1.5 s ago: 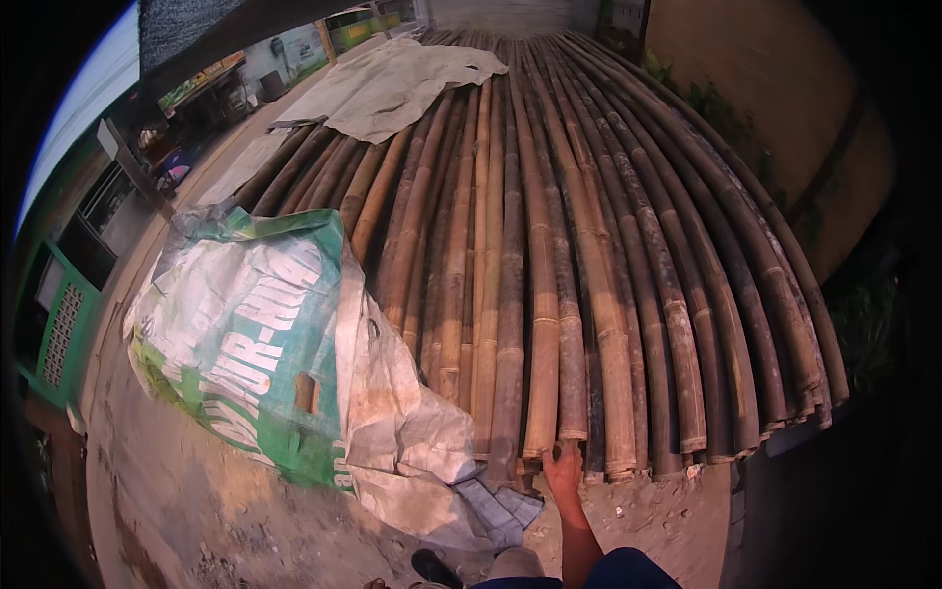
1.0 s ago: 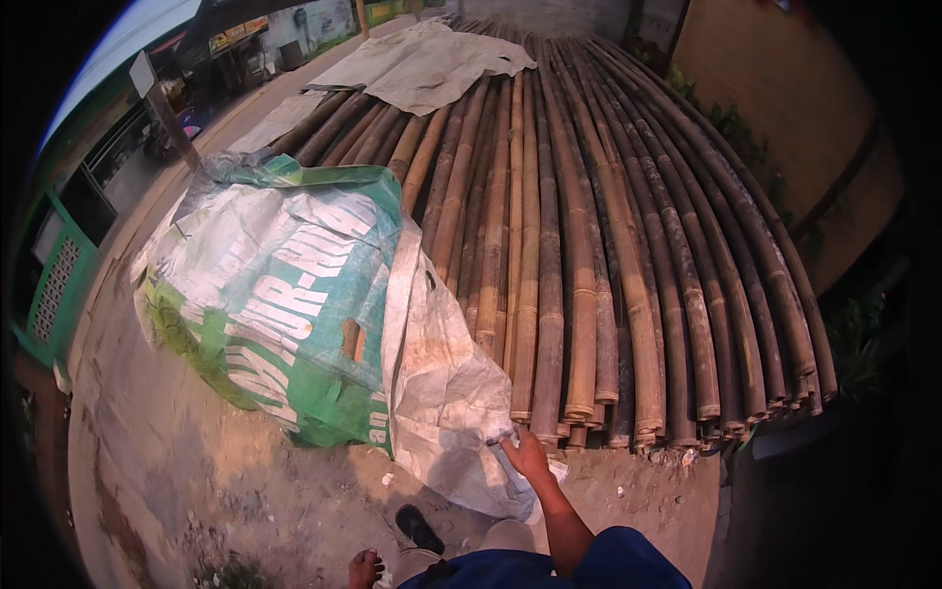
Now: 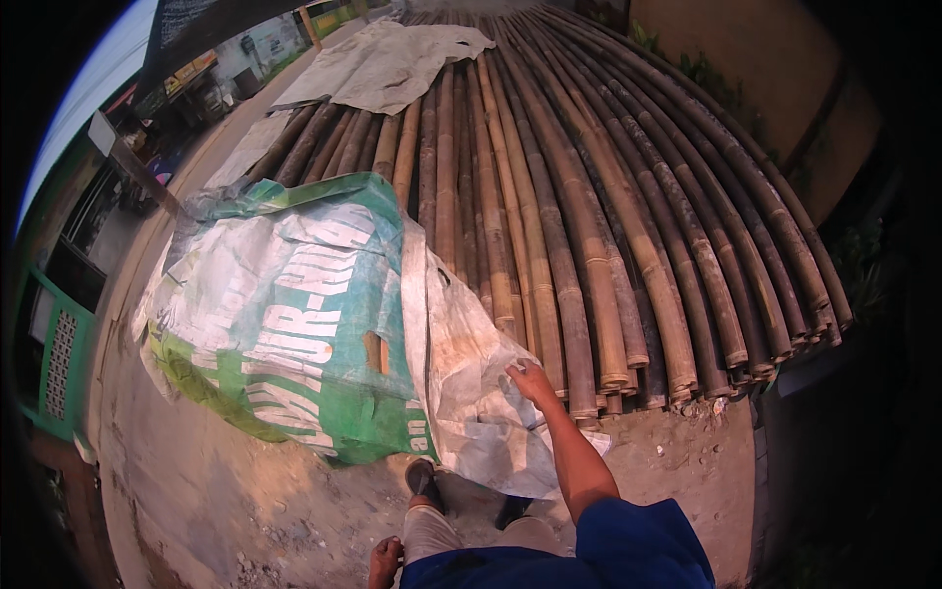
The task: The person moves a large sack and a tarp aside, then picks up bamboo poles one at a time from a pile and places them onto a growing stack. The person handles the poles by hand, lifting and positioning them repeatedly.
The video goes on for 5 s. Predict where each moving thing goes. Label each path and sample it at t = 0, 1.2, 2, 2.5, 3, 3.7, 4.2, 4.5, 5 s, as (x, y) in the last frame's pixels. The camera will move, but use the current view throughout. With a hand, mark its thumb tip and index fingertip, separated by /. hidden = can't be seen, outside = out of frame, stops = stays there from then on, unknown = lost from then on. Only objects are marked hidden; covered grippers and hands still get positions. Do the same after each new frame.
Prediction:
green and white printed tarp: (346, 331) (319, 353) (307, 327) stops
dark brown bamboo pole with white spots: (405, 174) (405, 174) (425, 222) (435, 194) (413, 198) (404, 217) (454, 262) stops
left hand: (394, 537)/(400, 542) (418, 399)/(411, 389) (435, 352)/(433, 341) (439, 334)/(426, 329) (397, 303)/(406, 315) (392, 381)/(398, 390) (474, 445)/(482, 448) (486, 442)/(489, 438) (489, 448)/(490, 442)
right hand: (505, 366)/(519, 360) (386, 419)/(399, 436) (435, 369)/(425, 369) (466, 377)/(456, 375) (423, 341)/(419, 348) (399, 401)/(398, 407) (490, 545)/(510, 529) (496, 585)/(508, 564) (491, 572)/(503, 558)

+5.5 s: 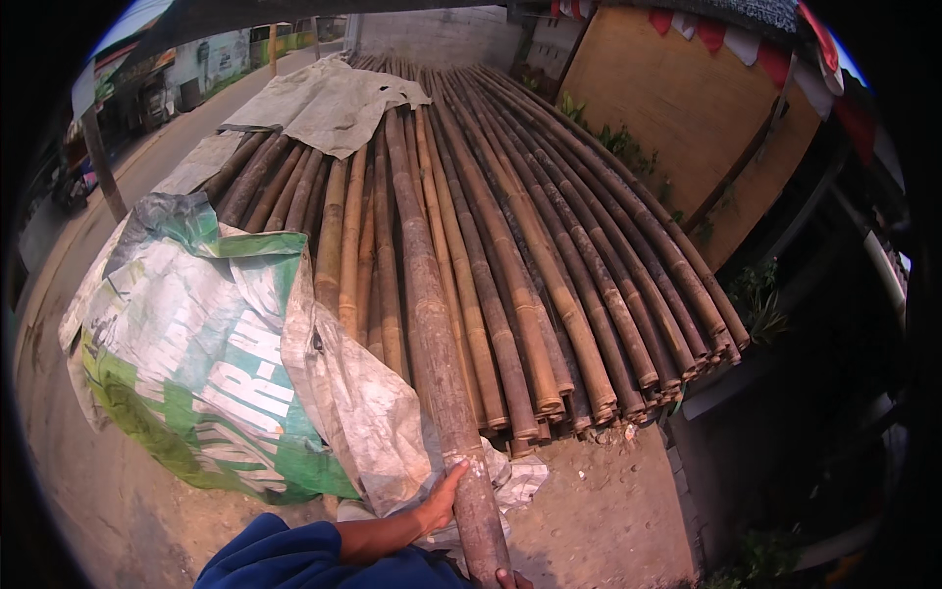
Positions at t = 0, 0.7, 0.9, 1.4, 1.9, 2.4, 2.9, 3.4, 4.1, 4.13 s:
green and white printed tarp: (258, 368) (258, 368) (258, 368) (258, 368) (258, 368) (258, 368) (258, 368) (258, 368) (233, 388) (233, 391)
dark brown bamboo pole with white spots: (428, 302) (453, 301) (445, 308) (446, 311) (450, 312) (445, 312) (433, 282) (405, 258) (404, 282) (403, 284)
left hand: (465, 460)/(474, 464) (515, 447)/(504, 457) (502, 452)/(493, 460) (483, 462)/(495, 469) (478, 462)/(487, 469) (473, 461)/(473, 474) (449, 426)/(454, 444) (409, 352)/(418, 368) (345, 469)/(345, 438) (343, 471)/(342, 439)
right hand: (502, 576)/(497, 574) (541, 549)/(524, 556) (535, 552)/(517, 560) (524, 559)/(513, 565) (521, 558)/(513, 566) (516, 557)/(510, 565) (483, 542)/(478, 543) (441, 458)/(430, 465) (421, 408)/(424, 416) (420, 409)/(424, 417)

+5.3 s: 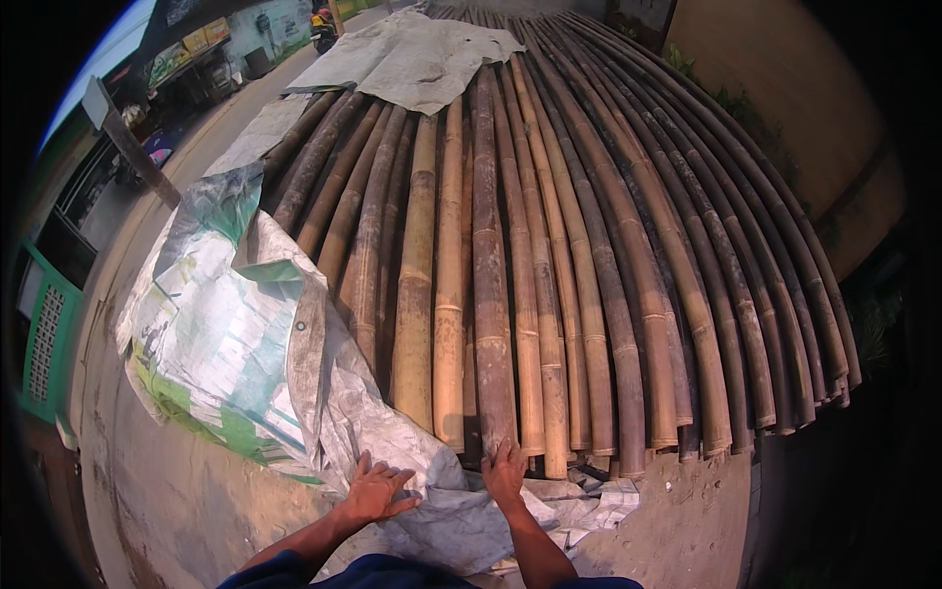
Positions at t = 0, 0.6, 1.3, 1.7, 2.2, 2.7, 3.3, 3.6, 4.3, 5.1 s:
green and white printed tarp: (294, 368) (296, 368) (290, 396) (269, 407) (270, 398) (271, 372) (250, 370) (253, 368) (272, 399) (290, 430)
left hand: (418, 504)/(409, 473) (444, 483)/(441, 451) (384, 509)/(373, 492) (366, 516)/(354, 506) (370, 503)/(354, 492) (399, 458)/(383, 437) (299, 406)/(291, 418) (293, 404)/(297, 424) (335, 441)/(312, 412) (362, 545)/(366, 529)
right hand: (483, 460)/(506, 438) (445, 473)/(453, 463) (420, 508)/(428, 495) (459, 455)/(467, 450) (424, 424)/(430, 426) (428, 408)/(433, 418) (434, 417)/(436, 428) (449, 435)/(450, 441) (416, 535)/(435, 528) (448, 578)/(467, 569)

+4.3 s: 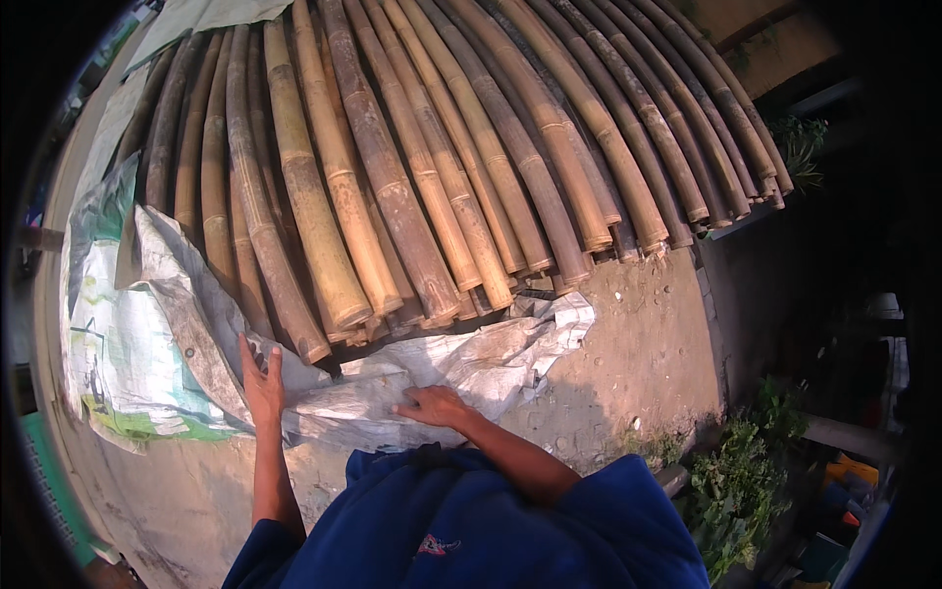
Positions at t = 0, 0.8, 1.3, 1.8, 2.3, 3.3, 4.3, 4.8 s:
green and white printed tarp: (213, 353) (249, 385) (248, 392) (242, 399) (246, 395) (247, 392) (236, 391) (246, 380)
left hand: (277, 350)/(247, 335) (353, 448)/(348, 429) (350, 448)/(348, 435) (346, 456)/(341, 445) (353, 453)/(349, 443) (362, 451)/(355, 438) (382, 442)/(357, 415) (408, 390)/(393, 365)
right hand: (394, 411)/(409, 398) (445, 443)/(458, 428) (448, 452)/(461, 432) (450, 450)/(463, 430) (457, 447)/(468, 425) (465, 446)/(476, 424) (475, 425)/(484, 407) (522, 354)/(527, 348)

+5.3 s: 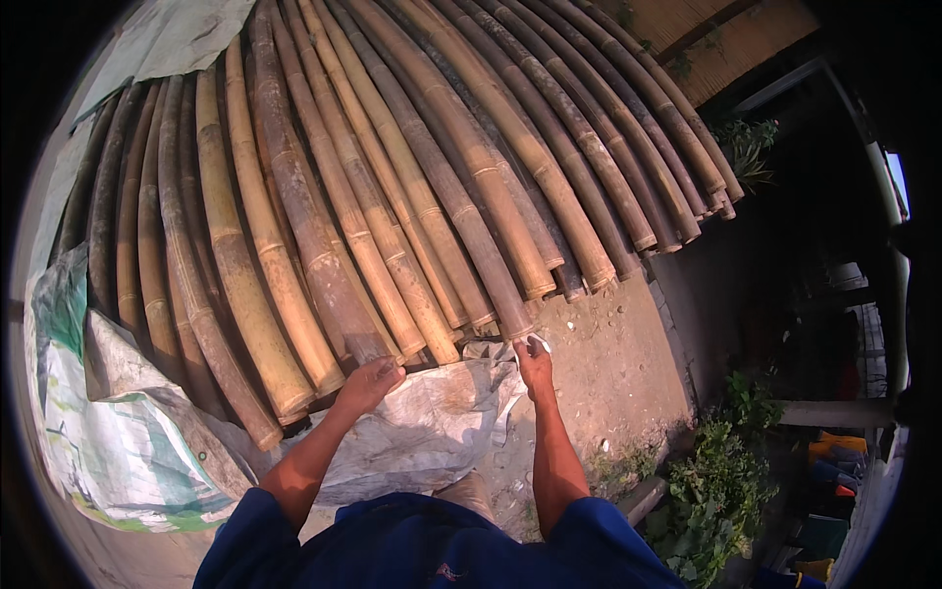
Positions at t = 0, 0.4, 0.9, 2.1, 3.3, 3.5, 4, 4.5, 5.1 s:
pale tan bamboo pole: (400, 162) (400, 162) (404, 142) (348, 151) (340, 156) (345, 160) (400, 162) (397, 153) (375, 131)
left hand: (402, 373)/(389, 363) (473, 314)/(448, 317) (468, 287)/(454, 303) (387, 335)/(390, 343) (382, 341)/(378, 349) (393, 332)/(387, 341) (492, 330)/(453, 323) (480, 311)/(444, 315) (432, 345)/(419, 341)
right hand: (515, 339)/(529, 337) (512, 269)/(541, 250) stops

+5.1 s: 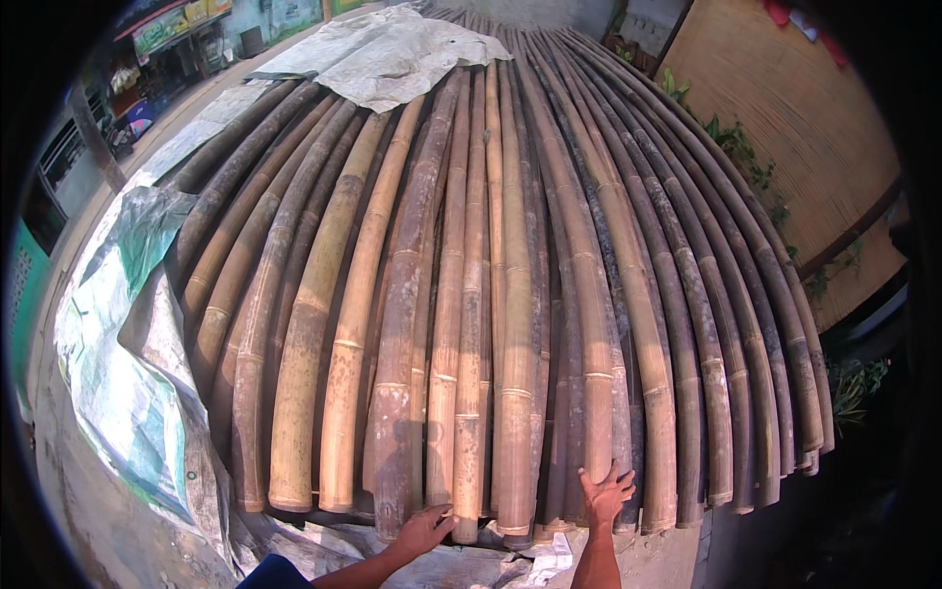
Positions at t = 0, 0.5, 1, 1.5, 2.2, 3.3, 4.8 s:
green and white printed tarp: (155, 405) (155, 405) (137, 388) (147, 437) (144, 419) (166, 477) (248, 524)
left hand: (457, 520)/(449, 505) (319, 525)/(317, 512) (243, 484)/(231, 455) (155, 468)/(131, 437) (133, 465)/(135, 457) outside (105, 377)/(128, 379)
right hand: (579, 473)/(618, 463) (515, 515)/(552, 497) (353, 585)/(378, 565) outside outside (255, 581)/(269, 574) outside

